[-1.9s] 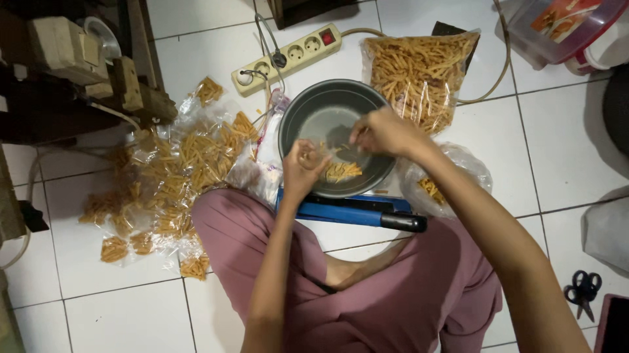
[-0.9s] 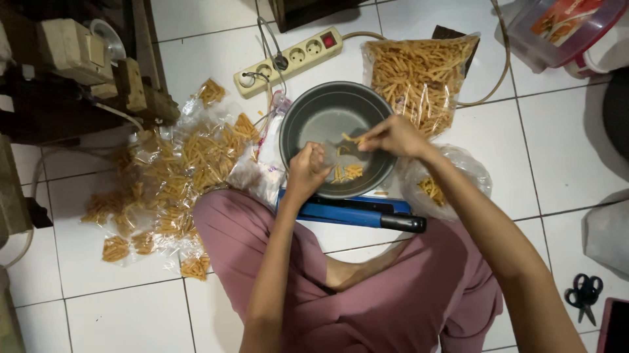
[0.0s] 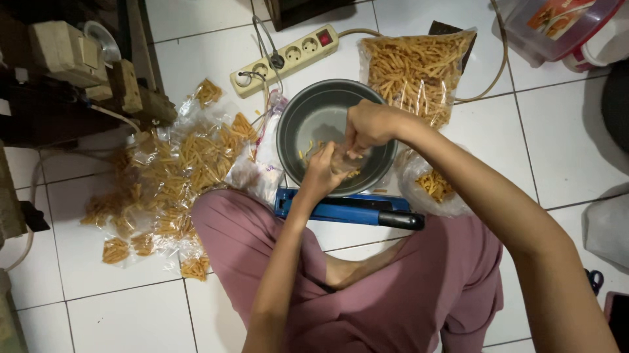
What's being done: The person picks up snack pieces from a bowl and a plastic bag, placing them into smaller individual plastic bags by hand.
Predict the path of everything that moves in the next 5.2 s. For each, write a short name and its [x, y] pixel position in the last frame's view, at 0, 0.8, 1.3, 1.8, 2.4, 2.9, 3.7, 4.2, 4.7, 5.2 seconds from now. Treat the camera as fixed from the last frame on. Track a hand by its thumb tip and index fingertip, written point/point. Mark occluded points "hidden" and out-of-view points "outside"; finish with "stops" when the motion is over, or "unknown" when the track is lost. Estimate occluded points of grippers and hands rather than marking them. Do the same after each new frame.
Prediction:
small clear plastic snack bag: [338, 158] [323, 154] [313, 153] [320, 155] [335, 156] [339, 158] [334, 155] [335, 154] [332, 152] [327, 157]
pinch of orange snack sticks: hidden [347, 170] [341, 157] [348, 159] [346, 152] hidden hidden hidden hidden hidden
left hand: [353, 172]/[342, 152] [344, 159]/[325, 145] [332, 155]/[314, 143] [336, 162]/[321, 148] [345, 173]/[337, 149] [351, 171]/[342, 149] [353, 164]/[333, 146] [352, 161]/[334, 143] [350, 159]/[330, 140] [343, 165]/[331, 149]
right hand: [351, 158]/[347, 149] [350, 131]/[342, 129] [349, 173]/[349, 164] [352, 164]/[350, 156] [355, 156]/[348, 148] [347, 158]/[346, 149] [324, 145]/[329, 137] [339, 143]/[332, 142] [350, 141]/[338, 135] [348, 153]/[348, 148]

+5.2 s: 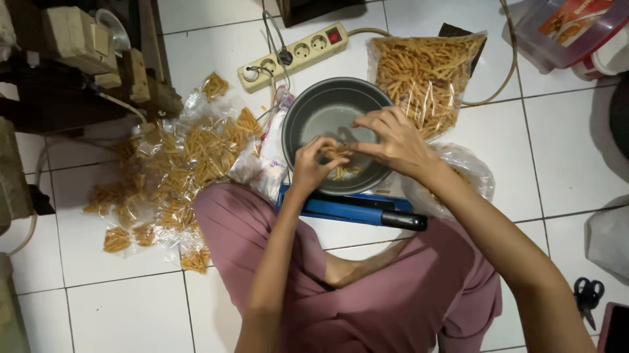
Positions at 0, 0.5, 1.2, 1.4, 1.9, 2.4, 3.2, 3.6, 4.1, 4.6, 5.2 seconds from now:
small clear plastic snack bag: [333, 153] [333, 157] [335, 158] [333, 157] [330, 157] [312, 148] [327, 156] [327, 156] [330, 158] [330, 157] [322, 155]
left hand: [348, 162]/[337, 146] [341, 165]/[337, 152] [354, 170]/[343, 147] [352, 165]/[346, 147] [342, 160]/[340, 146] [323, 151]/[310, 141] [336, 168]/[329, 152] [340, 167]/[333, 152] [346, 173]/[339, 157] [351, 169]/[344, 153] [339, 165]/[333, 153]
right hand: [355, 150]/[354, 145] [348, 160]/[350, 142] [350, 158]/[358, 157] [349, 164]/[359, 161] [339, 159]/[349, 159] [340, 150]/[344, 141] [358, 126]/[359, 118] [345, 149]/[343, 145] [350, 152]/[340, 139] [347, 153]/[331, 133] [340, 147]/[335, 138]

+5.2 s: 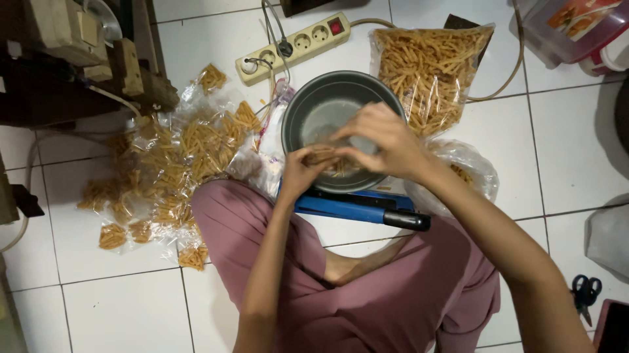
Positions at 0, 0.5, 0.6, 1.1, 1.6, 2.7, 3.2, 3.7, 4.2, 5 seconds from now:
small clear plastic snack bag: [323, 154] [312, 148] [311, 148] [323, 155] [331, 155] [328, 150] [329, 155] [337, 158] [333, 155] [305, 144]
pinch of orange snack sticks: hidden hidden hidden [355, 164] [355, 164] [351, 159] [376, 125] hidden hidden hidden
left hand: [340, 164]/[334, 152] [326, 158]/[318, 145] [327, 157]/[320, 146] [333, 166]/[331, 152] [339, 165]/[332, 156] [336, 163]/[333, 148] [338, 161]/[336, 150] [348, 168]/[341, 155] [349, 165]/[340, 142] [321, 150]/[309, 138]
right hand: [343, 147]/[338, 138] [344, 163]/[348, 168] [340, 166]/[343, 170] [372, 136]/[367, 122] [356, 142]/[353, 140] [354, 166]/[354, 163] [379, 139]/[376, 122] [355, 159]/[359, 157] [351, 165]/[347, 160] [334, 172]/[325, 173]

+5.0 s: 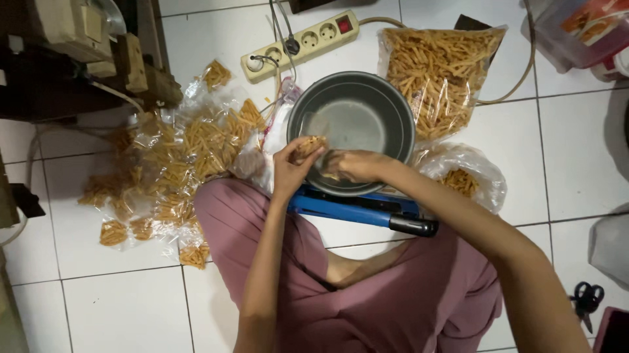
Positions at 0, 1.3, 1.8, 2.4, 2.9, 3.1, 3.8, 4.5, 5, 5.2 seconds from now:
small clear plastic snack bag: [311, 145] [331, 155] [339, 156] [347, 156] [322, 145] [325, 145] [330, 150] stops
pinch of orange snack sticks: [331, 175] [380, 131] [370, 143] hidden hidden hidden hidden hidden hidden hidden
left hand: [327, 151]/[315, 139] [342, 166]/[338, 151] [351, 166]/[346, 152] [354, 169]/[347, 152] [339, 155]/[328, 138] [341, 157]/[328, 135] [343, 162]/[336, 140] [337, 159]/[329, 140] stops
right hand: [340, 174]/[330, 175] [383, 147]/[377, 126] [377, 151]/[365, 146] [372, 159]/[375, 160] [374, 121]/[377, 120] [361, 169]/[360, 147] [371, 147]/[372, 137] [375, 144]/[372, 136] [347, 174]/[345, 169] [346, 175]/[337, 178]

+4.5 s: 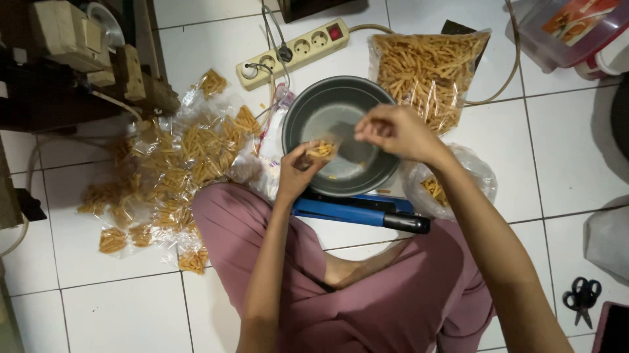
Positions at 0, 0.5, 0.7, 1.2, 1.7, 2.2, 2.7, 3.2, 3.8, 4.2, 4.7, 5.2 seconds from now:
small clear plastic snack bag: [321, 149] [324, 147] [323, 148] [325, 147] [335, 152] [336, 156] [341, 159] [348, 160] [339, 157] [326, 153] [336, 159] [335, 160]
left hand: [329, 160]/[320, 142] [331, 158]/[321, 140] [332, 158]/[322, 139] [333, 159]/[323, 139] [343, 165]/[336, 143] [346, 168]/[340, 146] [349, 165]/[345, 148] [344, 157]/[349, 147] [329, 148]/[337, 140] [317, 144]/[325, 137] [333, 151]/[336, 145] [332, 152]/[338, 149]
right hand: [363, 144]/[360, 136] [340, 175]/[337, 170] [338, 176]/[330, 179] [343, 181]/[338, 181] [357, 146]/[355, 136] [353, 152]/[351, 153] [354, 165]/[360, 161] [356, 170]/[367, 148] [370, 124]/[374, 117] [356, 132]/[355, 125] [340, 149]/[342, 139] [353, 113]/[358, 95]

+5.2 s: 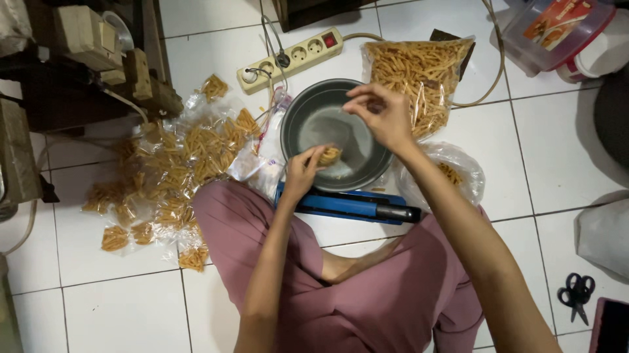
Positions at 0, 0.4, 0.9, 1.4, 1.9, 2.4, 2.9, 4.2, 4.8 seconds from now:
small clear plastic snack bag: [329, 155] [330, 153] [336, 150] [338, 154] [335, 155] [338, 163] [325, 247] [359, 227] [359, 224]
left hand: [326, 147]/[332, 145] [321, 144]/[329, 140] [328, 142]/[329, 140] [340, 151]/[338, 141] [338, 149]/[335, 142] [344, 163]/[338, 150] [334, 254]/[328, 243] [363, 220]/[361, 221] [365, 216]/[363, 219]
right hand: [344, 108]/[348, 91] [329, 144]/[334, 138] [332, 151]/[336, 139] [336, 145]/[346, 143] [333, 144]/[336, 136] [334, 153]/[337, 149] [321, 245]/[326, 243] [388, 197]/[379, 189] [388, 201]/[371, 193]

